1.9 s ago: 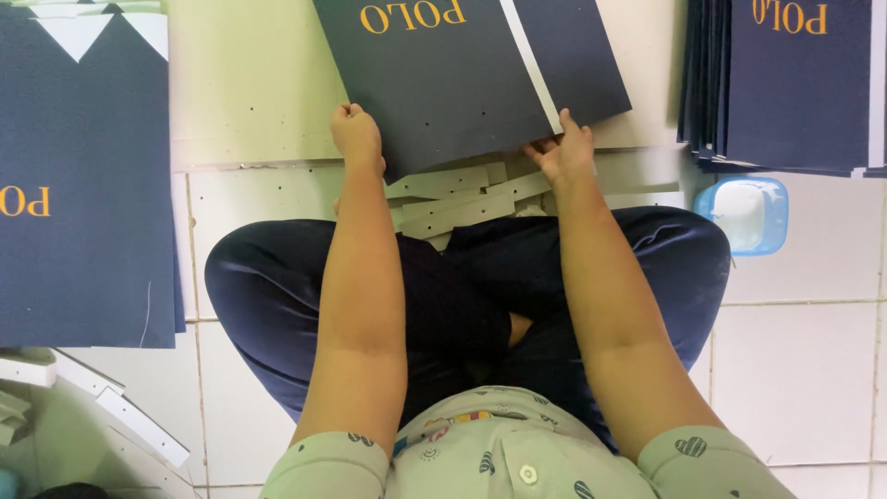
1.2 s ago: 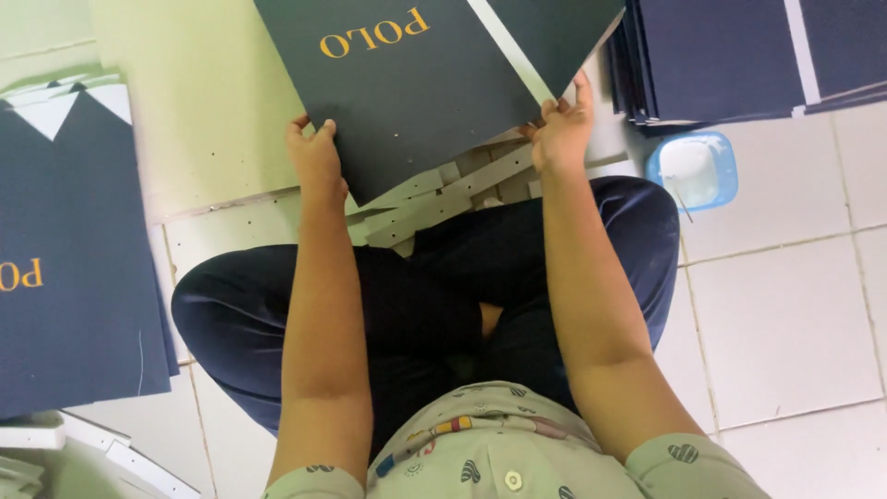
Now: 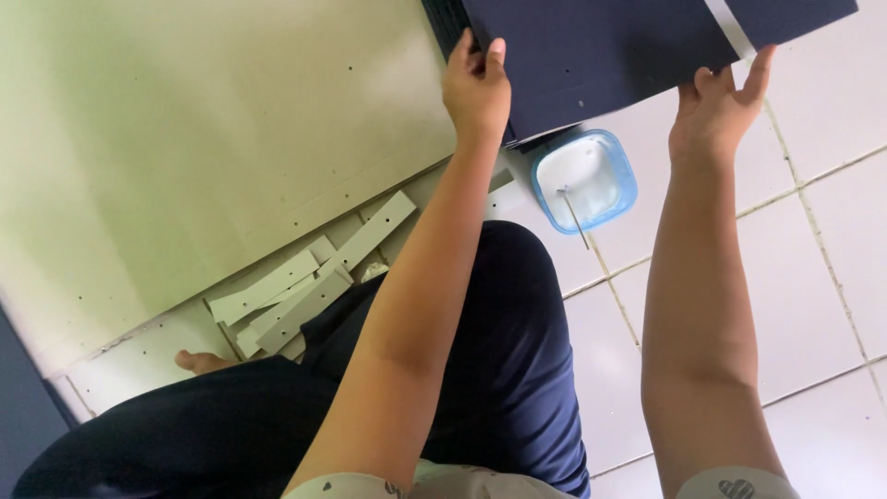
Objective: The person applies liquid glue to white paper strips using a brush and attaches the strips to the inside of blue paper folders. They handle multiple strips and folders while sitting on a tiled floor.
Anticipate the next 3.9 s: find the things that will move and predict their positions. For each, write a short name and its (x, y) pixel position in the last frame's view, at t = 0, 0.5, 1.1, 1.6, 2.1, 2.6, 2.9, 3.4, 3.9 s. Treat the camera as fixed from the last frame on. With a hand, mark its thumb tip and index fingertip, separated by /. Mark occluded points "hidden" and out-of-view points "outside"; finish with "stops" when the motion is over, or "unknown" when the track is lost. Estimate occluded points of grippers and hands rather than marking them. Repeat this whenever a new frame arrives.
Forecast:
navy POLO paper folder: (638, 42) (637, 29) outside stops
large cream paper sheet: (243, 132) (243, 132) (243, 132) (243, 132) (243, 132) (229, 189) (230, 189) (238, 198) (242, 207)
left hand: (497, 44)/(468, 33) (493, 90)/(487, 65) (335, 208)/(342, 225) (258, 353)/(261, 356) (253, 255)/(226, 231) (269, 239)/(265, 231) (262, 247)/(261, 238) (279, 249)/(281, 251) (279, 259)/(279, 250)
right hand: (717, 62)/(773, 49) (637, 88)/(695, 59) (339, 215)/(362, 235) (269, 259)/(274, 217) (326, 224)/(298, 198) (326, 221)/(303, 208) (328, 212)/(319, 214) (331, 228)/(325, 231) (355, 224)/(349, 223)

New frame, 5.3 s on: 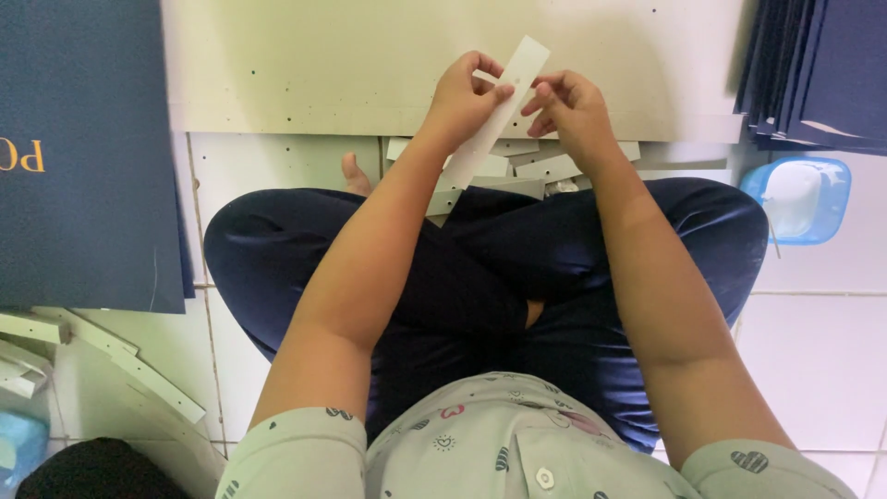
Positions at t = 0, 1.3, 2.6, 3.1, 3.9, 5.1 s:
white two-hole paper strip: (496, 114) (546, 82) (560, 78) stops
white two-hole paper strip: hidden hidden (504, 114) (471, 127) (505, 43) (522, 59)
white two-hole paper strip: hidden hidden (506, 114) (473, 129) (509, 45) (524, 62)
left hand: (508, 88)/(499, 80) (455, 150)/(471, 145) (490, 137)/(482, 137) (503, 146)/(497, 137) (493, 58)/(464, 33) (530, 88)/(524, 57)
right hand: (539, 83)/(535, 86) (553, 113)/(554, 76) (556, 92)/(535, 84) (503, 143)/(499, 122) (532, 90)/(537, 64) (530, 92)/(529, 84)

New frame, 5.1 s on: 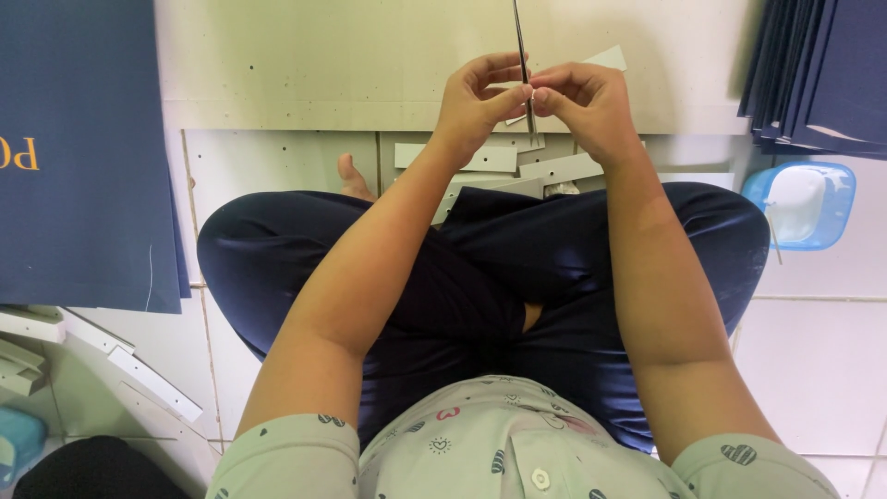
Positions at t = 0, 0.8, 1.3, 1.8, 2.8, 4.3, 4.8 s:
white two-hole paper strip: (568, 80) (568, 80) (568, 80) (537, 89) (591, 121) outside outside
white two-hole paper strip: (523, 62) (519, 66) (476, 87) (449, 135) stops
thin wooden glue brush: (776, 240) (776, 240) (776, 240) (776, 240) (776, 240) (834, 186) (833, 188)
left hand: (531, 90)/(526, 58) (523, 86)/(521, 62) (483, 94)/(482, 85) (446, 153)/(424, 147) (530, 94)/(538, 85) (710, 174)/(696, 170) (706, 176)/(697, 174)
right hand: (532, 95)/(531, 87) (536, 87)/(532, 89) (554, 77)/(555, 43) (543, 79)/(537, 71) (600, 104)/(596, 59) (840, 190)/(845, 172) (835, 190)/(840, 186)

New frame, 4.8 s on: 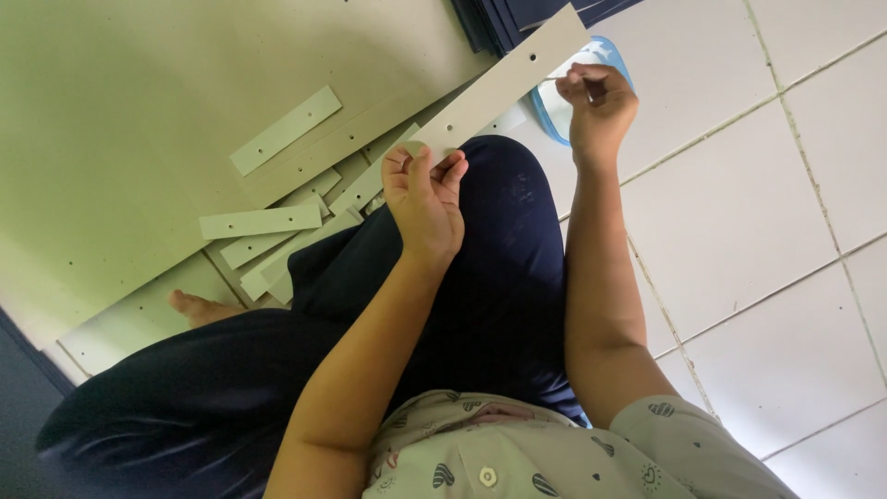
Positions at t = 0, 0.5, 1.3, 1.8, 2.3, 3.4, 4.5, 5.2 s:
white two-hole paper strip: (491, 93) (492, 95) (493, 97) (492, 105) (495, 220) (482, 224) (485, 217) (482, 225)
thin wooden glue brush: (571, 78) (586, 76) (572, 103) (597, 101) (622, 170) (508, 218) (508, 239) (556, 194)
left hand: (425, 150)/(419, 152) (426, 153)/(420, 154) (427, 155)/(421, 156) (428, 158)/(431, 135) (441, 229)/(460, 240) (454, 237)/(457, 226) (453, 234)/(458, 226) (448, 235)/(458, 237)
right hand: (575, 78)/(574, 73) (594, 76)/(593, 77) (568, 98)/(573, 104) (627, 88)/(631, 98) (677, 151)/(682, 161) (514, 199)/(523, 213) (486, 254)/(497, 269) (581, 180)/(600, 196)

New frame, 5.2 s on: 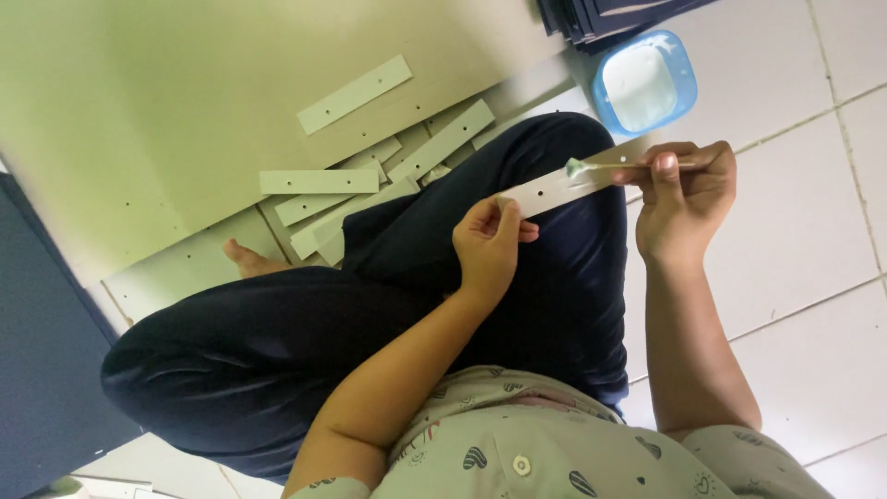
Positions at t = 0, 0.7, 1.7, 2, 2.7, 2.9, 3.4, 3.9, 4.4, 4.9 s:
thin wooden glue brush: (631, 166) (617, 175) (618, 173) (641, 168) (631, 180) (661, 169) (660, 155) (653, 144) (666, 136) (654, 144)
right hand: (665, 150)/(679, 169) (644, 158)/(662, 174) (649, 148)/(671, 163) (670, 147)/(688, 162) (653, 161)/(676, 174) (688, 153)/(709, 166) (684, 137)/(702, 153) (673, 123)/(690, 139) (690, 114)/(708, 130) (675, 127)/(694, 140)

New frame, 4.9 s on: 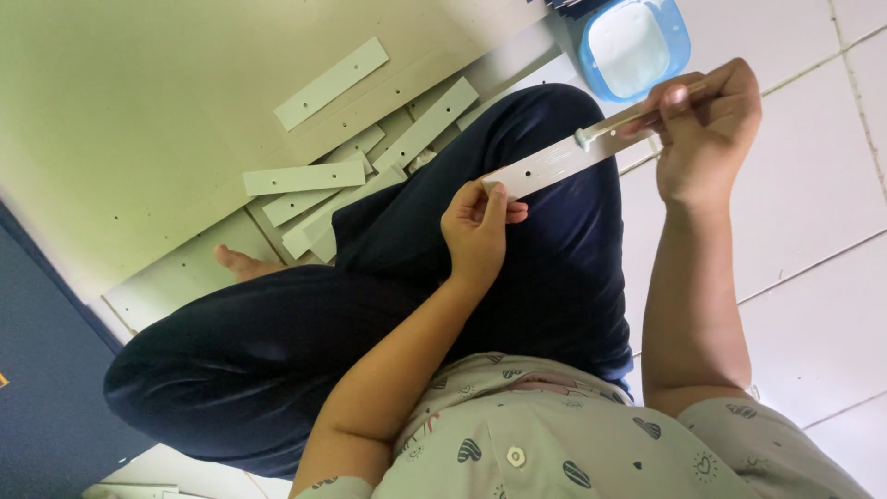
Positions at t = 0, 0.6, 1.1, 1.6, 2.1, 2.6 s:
thin wooden glue brush: (643, 111) (601, 172) (545, 197) (622, 145) (639, 138) (594, 152)
right hand: (664, 91)/(684, 103) (587, 184)/(598, 207) (522, 208)/(536, 226) (659, 126)/(664, 148) (669, 110)/(694, 130) (627, 124)/(645, 146)

